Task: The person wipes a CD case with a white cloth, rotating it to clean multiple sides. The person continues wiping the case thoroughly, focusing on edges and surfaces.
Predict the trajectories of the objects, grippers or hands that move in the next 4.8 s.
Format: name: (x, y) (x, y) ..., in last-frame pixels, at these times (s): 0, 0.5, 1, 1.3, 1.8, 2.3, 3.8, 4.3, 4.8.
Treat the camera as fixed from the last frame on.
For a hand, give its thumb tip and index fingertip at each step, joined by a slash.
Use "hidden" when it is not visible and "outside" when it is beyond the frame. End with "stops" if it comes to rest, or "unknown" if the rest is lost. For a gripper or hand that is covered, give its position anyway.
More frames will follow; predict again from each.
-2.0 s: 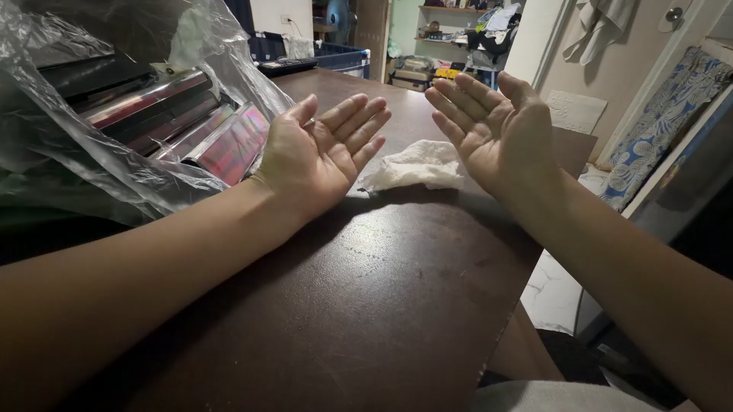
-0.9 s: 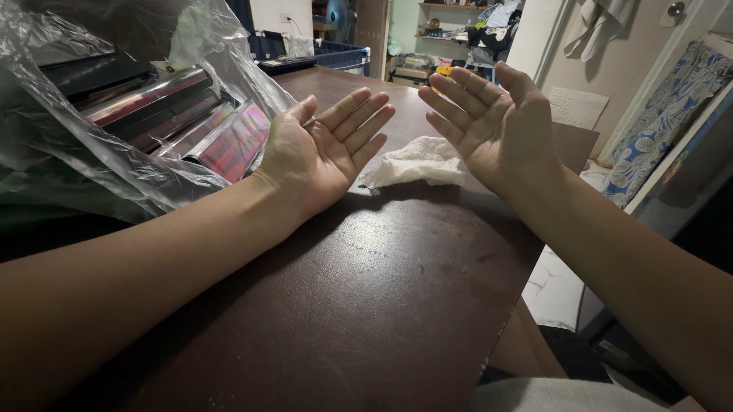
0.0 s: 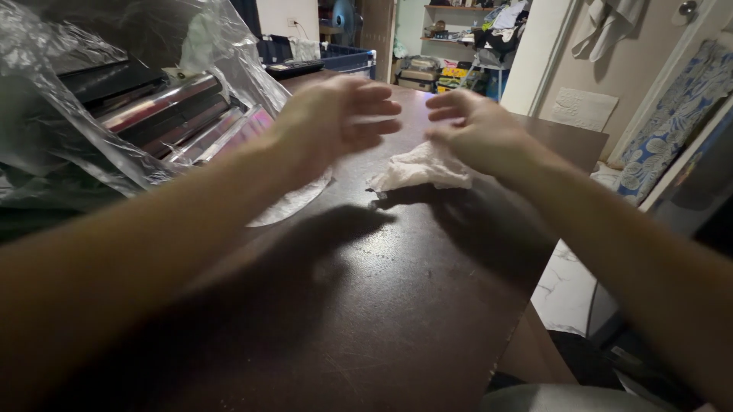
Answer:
white cloth: (421, 169) (400, 161) (401, 103) (460, 38) (416, 79) (357, 145) (401, 122) (407, 127) (472, 119)
black case with clear lid and red lining: (163, 105) (152, 89) (140, 70) (388, 95) (407, 144) (408, 108) (376, 158) (382, 160) (399, 158)
left hand: (359, 85)/(387, 90) (190, 69)/(167, 71) (275, 21)/(257, 40) (378, 30)/(384, 65) (409, 87)/(424, 109) (395, 86)/(413, 113) (409, 100)/(433, 112) (411, 100)/(437, 115) (420, 103)/(451, 126)
right hand: (432, 141)/(433, 111) (410, 146)/(403, 132) (435, 93)/(422, 97) (469, 48)/(465, 71) (419, 124)/(410, 99) (428, 186)/(403, 161) (435, 166)/(413, 141) (446, 165)/(420, 152) (479, 121)/(487, 92)

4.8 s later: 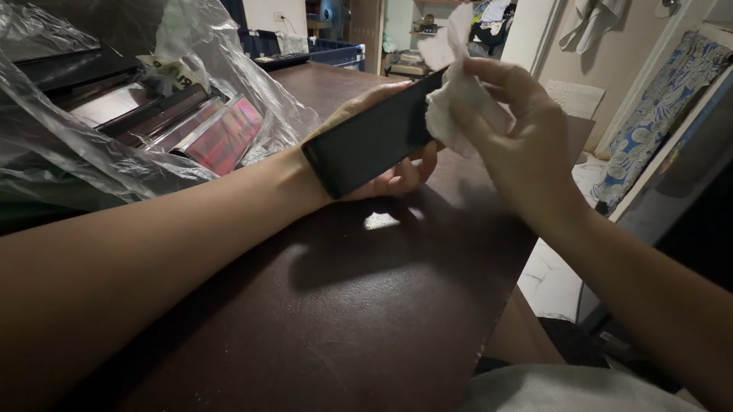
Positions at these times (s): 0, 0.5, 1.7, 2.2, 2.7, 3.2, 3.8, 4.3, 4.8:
white cloth: (456, 97) (443, 104) (408, 94) (402, 109) (427, 101) (418, 103) (459, 78) (465, 94) (469, 94)
black case with clear lid and red lining: (380, 135) (385, 135) (372, 142) (363, 150) (383, 138) (385, 139) (439, 132) stops
left hand: (403, 83)/(435, 106) (403, 75)/(431, 101) (391, 94)/(419, 101) (389, 96)/(419, 106) (388, 98)/(415, 108) (393, 85)/(418, 98) (420, 93)/(416, 81) (422, 101)/(414, 86) (410, 100)/(407, 98)
right hand: (463, 100)/(471, 71) (440, 119)/(445, 96) (414, 155)/(399, 104) (412, 164)/(397, 102) (423, 148)/(423, 83) (418, 135)/(425, 83) (466, 95)/(428, 124) (443, 106)/(411, 132) (451, 107)/(426, 131)

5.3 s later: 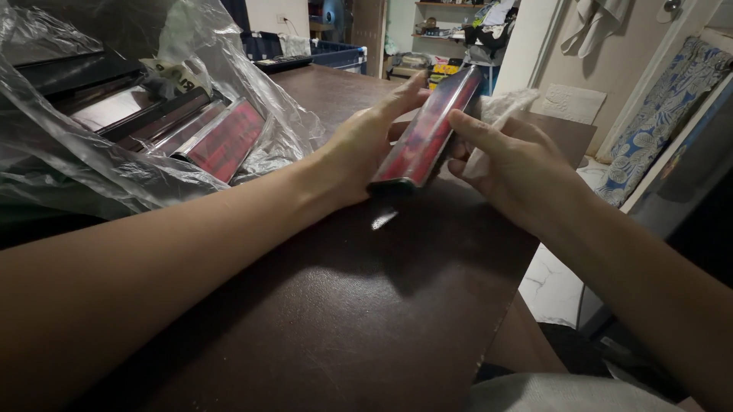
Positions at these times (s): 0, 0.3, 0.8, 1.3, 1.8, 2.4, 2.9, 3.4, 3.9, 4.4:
white cloth: (499, 114) (484, 107) (496, 119) (478, 84) (438, 119) (471, 77) (438, 121) (489, 65) (433, 108) (389, 120)
black case with clear lid and red lining: (428, 130) (426, 134) (427, 130) (421, 137) (407, 143) (417, 138) (414, 149) (420, 137) (422, 149) (395, 147)
left hand: (421, 95)/(434, 106) (445, 123)/(458, 124) (400, 86)/(425, 98) (410, 85)/(435, 97) (399, 86)/(437, 106) (398, 90)/(444, 119) (404, 95)/(441, 130) (401, 86)/(447, 128) (408, 88)/(449, 134) (391, 79)/(434, 106)
right hand: (461, 114)/(450, 118) (456, 102)/(445, 116) (498, 106)/(485, 111) (463, 108)/(458, 101) (439, 138)/(425, 139) (479, 73)/(470, 92) (434, 119)/(429, 140) (506, 60)/(499, 54) (424, 99)/(433, 94) (427, 128)/(396, 124)

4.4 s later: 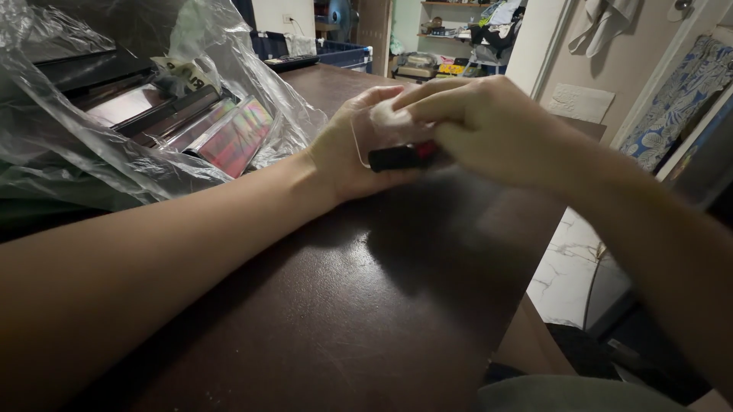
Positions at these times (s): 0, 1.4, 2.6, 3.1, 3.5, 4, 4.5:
white cloth: (395, 120) (414, 113) (461, 73) (390, 121) (443, 84) (462, 78) (441, 119)
black case with clear lid and red lining: (401, 147) (413, 149) (422, 148) (420, 144) (420, 148) (418, 148) (421, 153)
left hand: (398, 80)/(440, 107) (397, 93)/(438, 112) (409, 86)/(458, 127) (403, 86)/(441, 111) (405, 86)/(453, 116) (404, 95)/(453, 127) (419, 100)/(450, 120)
right hand: (433, 128)/(403, 124) (425, 133)/(394, 140) (452, 108)/(432, 104) (431, 132)/(401, 141) (439, 119)/(422, 124) (448, 115)/(441, 112) (437, 146)/(426, 133)

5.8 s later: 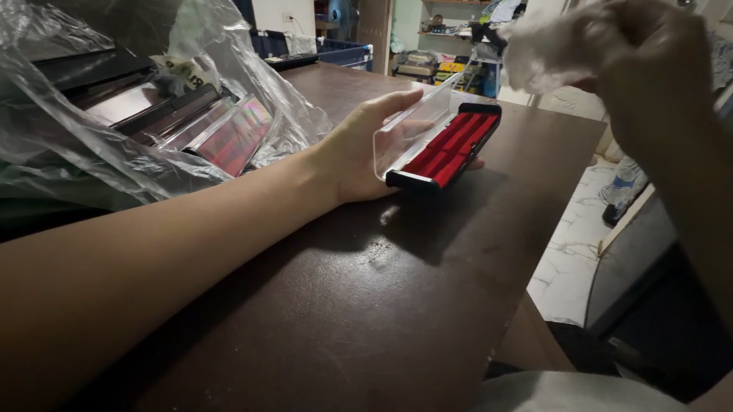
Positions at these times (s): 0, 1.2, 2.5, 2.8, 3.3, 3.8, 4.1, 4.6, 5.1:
white cloth: (547, 55) (454, 151) (482, 136) (424, 172) (509, 99) (474, 131) (474, 140) (434, 166) (547, 101)
black case with clear lid and red lining: (438, 140) (422, 140) (429, 148) (424, 137) (432, 144) (432, 154) (430, 159) (419, 136) (429, 136)
left hand: (417, 88)/(466, 128) (426, 96)/(458, 123) (422, 94)/(453, 115) (420, 94)/(446, 117) (417, 93)/(449, 115) (428, 99)/(454, 119) (430, 103)/(453, 124) (422, 97)/(447, 123) (402, 92)/(448, 125)
right hand: (572, 27)/(550, 35) (428, 168)/(425, 164) (453, 147)/(451, 140) (443, 167)/(443, 169) (511, 102)/(512, 95) (486, 133)/(471, 117) (463, 145)/(460, 136) (411, 174)/(403, 167) (579, 51)/(566, 53)

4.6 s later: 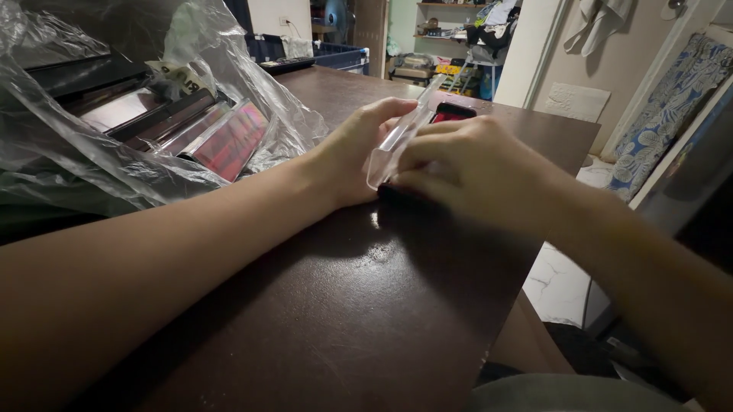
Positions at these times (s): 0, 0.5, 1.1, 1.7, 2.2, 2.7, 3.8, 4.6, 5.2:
white cloth: (426, 169) (537, 105) (452, 129) (496, 121) (485, 142) (482, 142) (485, 107) (389, 149) (466, 121)
black case with clear lid and red lining: (412, 140) (422, 140) (403, 141) (415, 129) (413, 133) (409, 138) (406, 128) (411, 109) (414, 139)
left hand: (414, 102)/(439, 127) (395, 97)/(440, 129) (393, 97)/(436, 126) (405, 93)/(449, 115) (414, 93)/(451, 118) (416, 97)/(443, 121) (411, 91)/(457, 131) (403, 108)/(419, 127) (412, 91)/(446, 120)
right hand: (403, 178)/(396, 171) (567, 55)/(555, 57) (445, 121)/(437, 98) (486, 95)/(491, 61) (477, 98)/(468, 81) (472, 100)/(461, 87) (496, 106)/(494, 83) (403, 155)/(399, 125) (463, 119)/(466, 101)

